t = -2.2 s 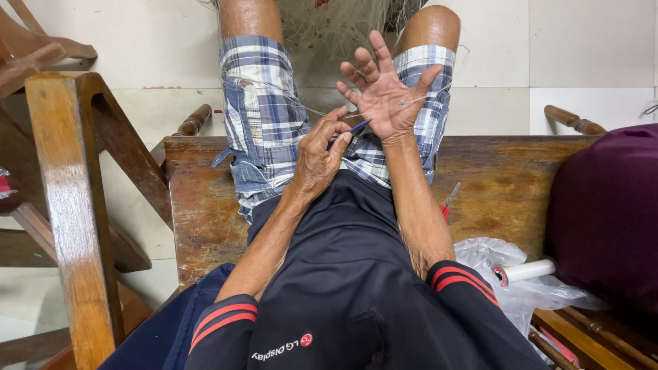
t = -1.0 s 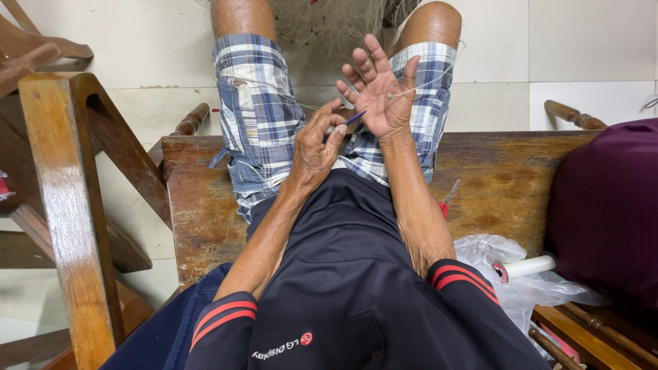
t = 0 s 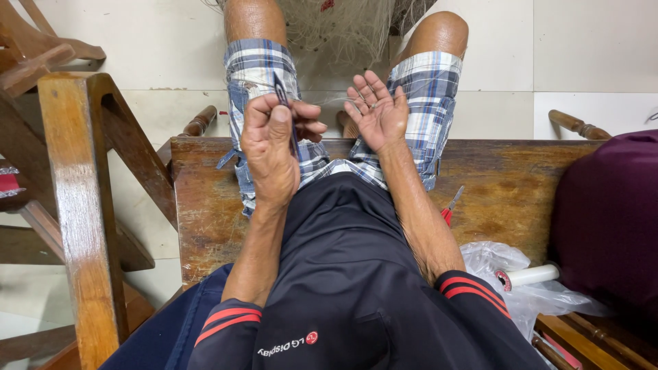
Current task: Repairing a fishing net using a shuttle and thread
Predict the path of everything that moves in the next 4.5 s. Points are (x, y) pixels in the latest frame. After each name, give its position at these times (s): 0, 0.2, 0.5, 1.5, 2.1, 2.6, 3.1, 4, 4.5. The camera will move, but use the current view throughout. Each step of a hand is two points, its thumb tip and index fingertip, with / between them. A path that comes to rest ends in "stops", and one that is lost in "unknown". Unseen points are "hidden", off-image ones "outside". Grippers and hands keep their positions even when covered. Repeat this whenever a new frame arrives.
blue netting shuttle: (287, 115) (268, 108) (247, 92) (324, 99) (333, 85) (277, 64) (308, 93) (299, 102) (285, 102)
thin translucent fishing line: (372, 106) (363, 107) (348, 94) (354, 121) (349, 130) (351, 129) (346, 126) (362, 117) (361, 128)
left hand: (280, 109)/(288, 105) (258, 103)/(269, 98) (237, 92)/(252, 87) (320, 97)/(330, 96) (345, 79)/(353, 75) (273, 50)/(293, 52) (311, 94)/(322, 104) (322, 101)/(321, 105) (307, 98)/(305, 102)
right hand: (400, 84)/(366, 71) (399, 90)/(366, 80) (394, 95)/(360, 94) (364, 139)/(345, 109) (341, 130)/(343, 140) (350, 131)/(352, 137) (341, 130)/(347, 131) (361, 118)/(363, 121) (360, 130)/(364, 134)

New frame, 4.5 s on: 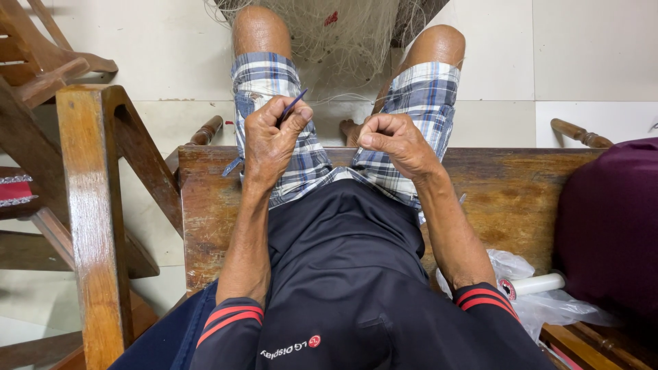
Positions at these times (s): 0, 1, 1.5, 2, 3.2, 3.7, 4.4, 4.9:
blue netting shuttle: (287, 112) (332, 141) (315, 130) (239, 115) (309, 125) (305, 125) stops
thin translucent fishing line: (361, 137) (350, 146) (359, 139) (373, 119) (356, 118) (355, 120) (358, 121) (353, 124)
left hand: (308, 108)/(306, 112) (347, 143)/(345, 145) (323, 126)/(331, 134) (246, 103)/(254, 110) (317, 119)/(324, 125) (316, 122)/(323, 128) (318, 128)/(322, 133) (320, 130)/(326, 135)
right hand: (360, 138)/(364, 142) (344, 144)/(356, 148) (356, 135)/(359, 139) (374, 118)/(376, 113) (376, 97)/(368, 97) (377, 93)/(368, 85) (385, 83)/(370, 66) (357, 83)/(351, 68)

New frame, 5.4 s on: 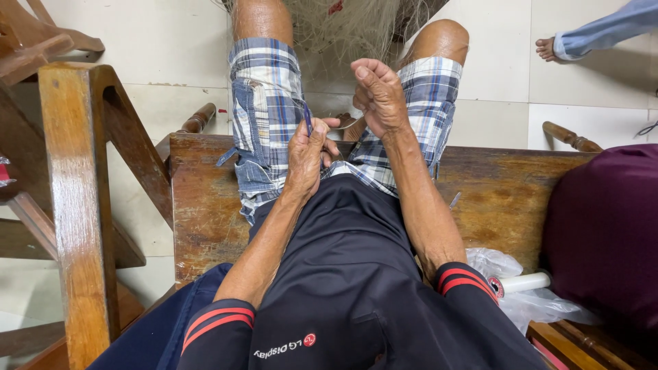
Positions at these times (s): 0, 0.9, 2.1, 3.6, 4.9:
blue netting shuttle: (308, 123) (305, 121) (326, 86) (332, 86) (331, 96)
left hand: (322, 123)/(327, 128) (320, 120)/(325, 124) (339, 84)/(334, 90) (339, 85)/(339, 90) (342, 94)/(341, 99)
right hand: (358, 69)/(354, 66) (357, 69)/(358, 72) (359, 73)/(360, 76) (356, 77)/(357, 79) (357, 77)/(359, 81)

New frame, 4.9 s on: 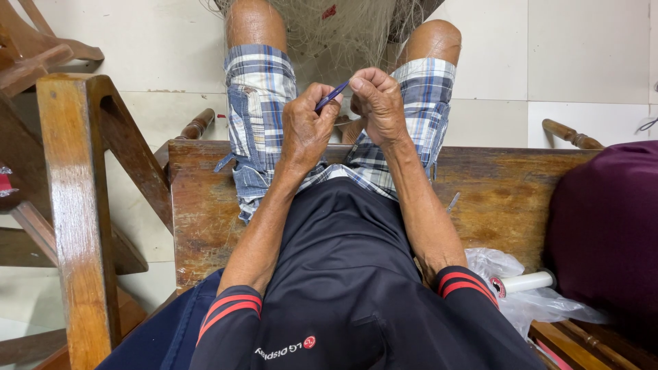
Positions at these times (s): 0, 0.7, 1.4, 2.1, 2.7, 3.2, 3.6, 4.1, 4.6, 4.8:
blue netting shuttle: (326, 100) (316, 64) (344, 16) (368, 75) (381, 87) (382, 100) (399, 163) (379, 156) (348, 132) (338, 125)
thin translucent fishing line: (352, 120) (352, 121) (360, 118) (360, 121) (357, 121) (335, 124) (345, 124) (345, 125) (355, 119) (353, 123)
left hand: (337, 97)/(336, 103) (313, 70)/(318, 69) (374, 51)/(363, 56) (360, 57)/(365, 57) (366, 71)/(385, 70) (414, 136)/(419, 139) (405, 165)/(418, 152) (385, 159)/(397, 146) (347, 122)/(350, 120) (336, 112)/(340, 111)
right hand: (352, 80)/(355, 84) (361, 83)/(363, 85) (374, 84)/(376, 88) (376, 80)/(376, 84) (362, 88)/(371, 84) (361, 77)/(364, 81) (366, 77)/(366, 78) (365, 77)/(364, 76) (360, 79)/(359, 79) (360, 80)/(360, 80)

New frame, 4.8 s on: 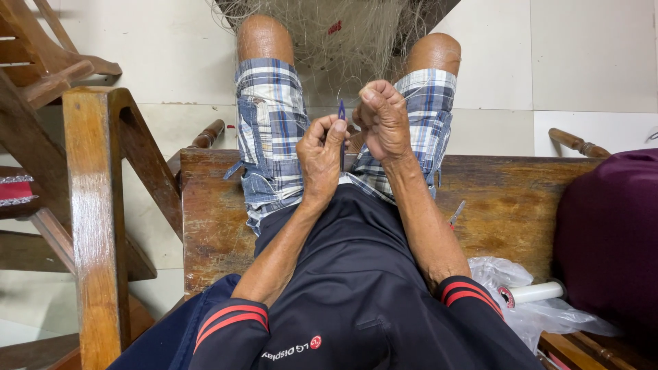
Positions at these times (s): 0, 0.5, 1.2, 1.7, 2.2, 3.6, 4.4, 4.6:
blue netting shuttle: (341, 134) (340, 121) (342, 84) (331, 149) (329, 157) hidden hidden hidden
left hand: (339, 121)/(343, 121) (344, 117)/(344, 114) (347, 83)/(350, 70) (340, 146)/(345, 134) (326, 158)/(333, 155) (346, 193)/(349, 189) stops

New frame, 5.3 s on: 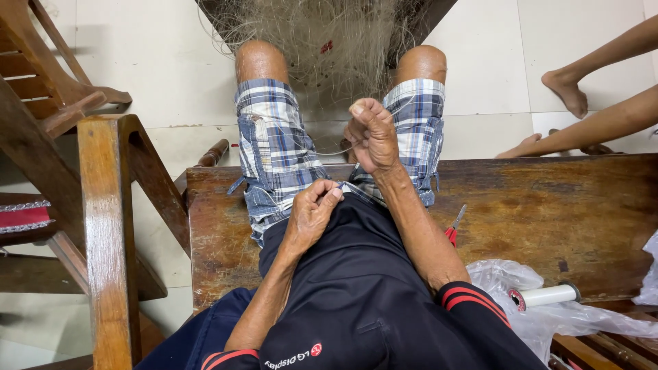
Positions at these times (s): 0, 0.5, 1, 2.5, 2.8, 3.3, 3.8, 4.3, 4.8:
blue netting shuttle: (334, 189) hidden hidden (327, 193) (326, 192) (327, 192) (327, 193) (331, 147) (336, 88)
left hand: (338, 191)/(341, 194) (342, 199)/(344, 203) (342, 202)/(344, 207) (334, 196)/(334, 198) (334, 197)/(335, 198) (336, 199)/(337, 203) (332, 195)/(335, 198) (321, 197)/(325, 193) (333, 94)/(338, 81)
right hand: (354, 108)/(353, 107) (354, 106)/(353, 105) (352, 106)/(353, 104) (356, 101)/(354, 104) (358, 102)/(356, 105) (355, 102)/(355, 103) (365, 100)/(362, 100) (365, 100)/(363, 101) (368, 102)/(367, 104)

